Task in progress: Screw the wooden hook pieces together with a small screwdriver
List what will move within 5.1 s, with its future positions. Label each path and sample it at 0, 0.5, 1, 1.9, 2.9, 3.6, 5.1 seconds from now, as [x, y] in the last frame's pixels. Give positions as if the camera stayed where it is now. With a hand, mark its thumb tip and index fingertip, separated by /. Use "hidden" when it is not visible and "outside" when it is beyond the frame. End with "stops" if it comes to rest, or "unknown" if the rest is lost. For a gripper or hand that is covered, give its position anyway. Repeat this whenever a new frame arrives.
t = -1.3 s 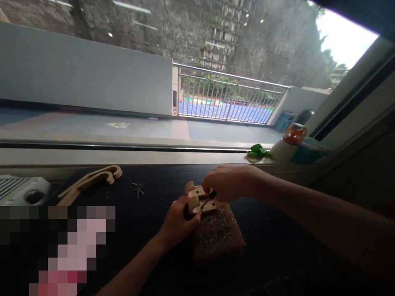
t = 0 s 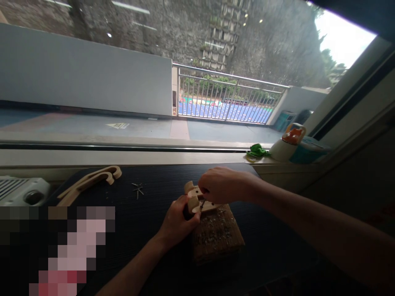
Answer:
small black-handled screwdriver: [203, 200] [204, 197] [206, 196] [204, 196] [205, 196] [204, 193] [206, 192]
right hand: [208, 196]/[209, 195] [208, 192]/[209, 194] [216, 192]/[209, 194] [210, 190]/[211, 194] [209, 190]/[212, 193] [205, 185]/[207, 186] [210, 184]/[213, 188]

